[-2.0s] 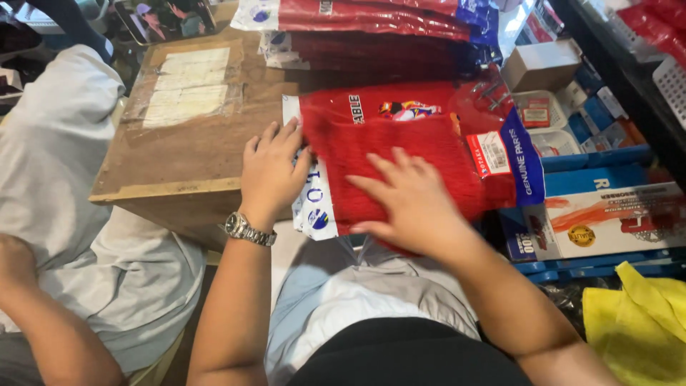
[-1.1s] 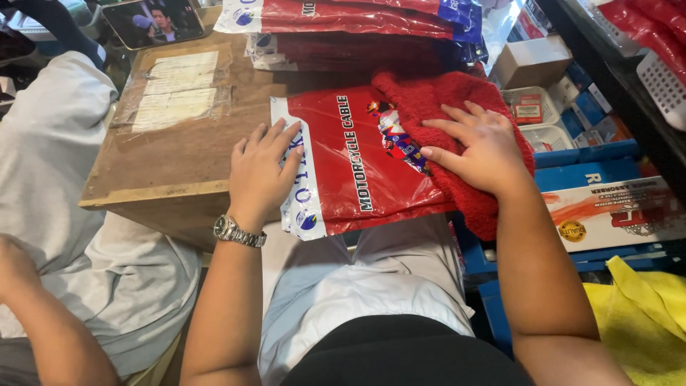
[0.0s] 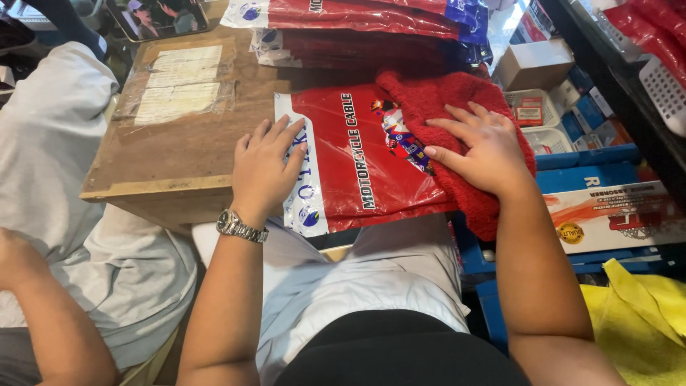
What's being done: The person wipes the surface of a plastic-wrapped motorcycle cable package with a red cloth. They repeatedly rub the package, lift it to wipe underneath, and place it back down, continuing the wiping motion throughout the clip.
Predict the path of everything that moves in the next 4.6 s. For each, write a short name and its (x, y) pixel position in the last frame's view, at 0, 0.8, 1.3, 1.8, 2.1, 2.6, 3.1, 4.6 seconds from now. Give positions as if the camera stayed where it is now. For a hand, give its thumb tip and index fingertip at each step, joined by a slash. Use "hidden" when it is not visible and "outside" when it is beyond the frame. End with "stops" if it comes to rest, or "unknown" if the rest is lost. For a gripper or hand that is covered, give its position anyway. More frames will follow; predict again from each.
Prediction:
red cloth: (465, 135) (464, 135) (465, 133) (468, 134) (469, 134) (471, 132) (468, 131) (350, 165)
left hand: (303, 144)/(302, 123) (304, 145)/(304, 123) (306, 145)/(304, 122) (306, 146)/(305, 123) (306, 148)/(306, 124) (308, 146)/(306, 123) (305, 148)/(304, 124) (295, 145)/(299, 137)
right hand: (427, 150)/(431, 124) (427, 151)/(431, 125) (429, 150)/(432, 122) (431, 152)/(433, 123) (430, 153)/(435, 124) (432, 150)/(435, 121) (433, 150)/(435, 121) (304, 215)/(297, 169)

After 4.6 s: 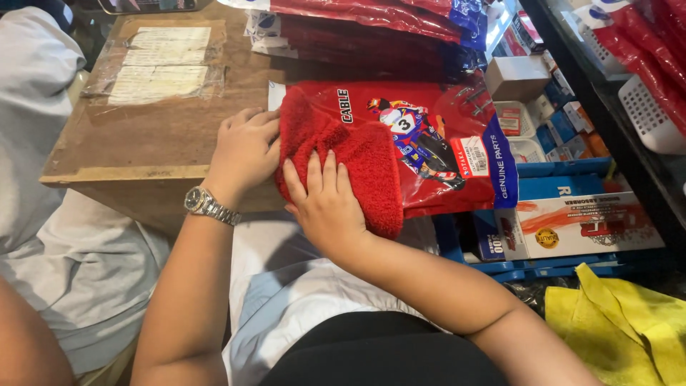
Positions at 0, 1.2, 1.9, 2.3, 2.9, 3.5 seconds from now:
red cloth: (341, 159) (331, 161) (327, 158) (326, 155) (352, 168) (458, 147)
left hand: (285, 135)/(289, 127) (278, 137)/(283, 123) (280, 141)/(283, 131) (281, 142)/(281, 124) (278, 135)/(282, 125) (285, 126)/(295, 114)
right hand: (290, 206)/(287, 159) (296, 222)/(287, 147) (303, 196)/(285, 149) (296, 169)/(283, 152) (330, 223)/(315, 168) (435, 151)/(457, 120)

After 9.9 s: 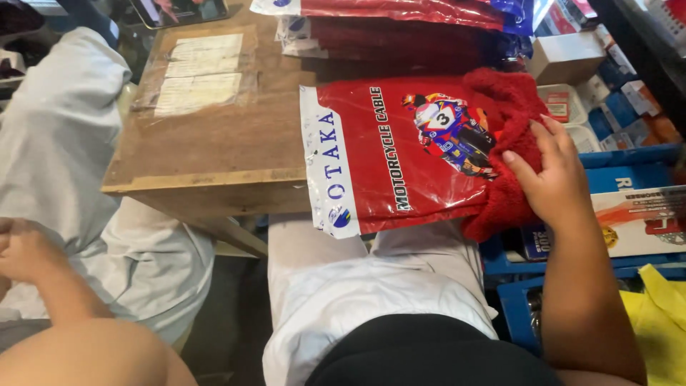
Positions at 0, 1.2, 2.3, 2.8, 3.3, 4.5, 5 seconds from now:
red cloth: (510, 148) (482, 144) (482, 144) (482, 144) (482, 144) (362, 142) (386, 142)
left hand: (4, 213)/(5, 217) outside outside outside (73, 183)/(52, 170) (297, 131)/(299, 120) (308, 132)/(311, 115)

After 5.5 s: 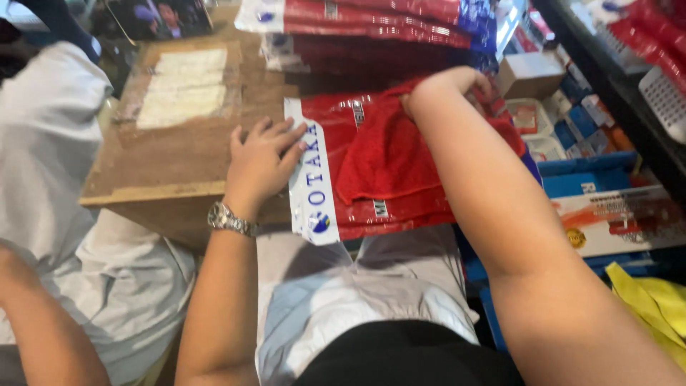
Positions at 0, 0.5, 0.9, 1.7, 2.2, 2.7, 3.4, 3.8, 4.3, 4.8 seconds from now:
red cloth: (418, 145) (431, 139) (451, 143) (348, 169) (342, 174) (340, 164) (365, 145) (395, 151) (419, 145) (424, 140)
left hand: (303, 145)/(304, 130) (304, 145)/(305, 130) (300, 145)/(304, 130) (274, 147)/(273, 111) (274, 144)/(283, 114) (273, 142)/(279, 112) (301, 153)/(301, 126) stops
right hand: (411, 97)/(460, 109) (424, 96)/(468, 90) (423, 97)/(457, 94) (307, 155)/(304, 116) (302, 175)/(292, 166) (284, 166)/(288, 138) (328, 101)/(356, 90) (353, 104)/(404, 122) (399, 96)/(451, 108) (406, 93)/(471, 103)

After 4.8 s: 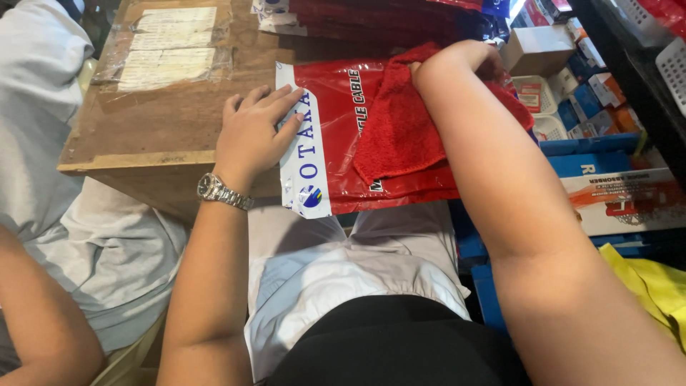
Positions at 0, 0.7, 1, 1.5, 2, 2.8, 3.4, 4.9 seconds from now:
red cloth: (427, 116) (443, 117) (460, 119) (462, 126) (370, 158) (368, 181) (467, 147) (354, 131)
left hand: (300, 114)/(299, 93) (299, 113)/(298, 90) (300, 112)/(299, 90) (300, 115)/(300, 90) (293, 114)/(295, 110) (298, 111)/(301, 101) (298, 111)/(302, 96) (289, 113)/(291, 97)
right hand: (413, 60)/(482, 74) (413, 64)/(459, 63) (422, 71)/(458, 61) (409, 102)/(440, 61) (317, 186)/(326, 120) (348, 218)/(328, 166) (456, 134)/(477, 107) (318, 95)/(316, 37)

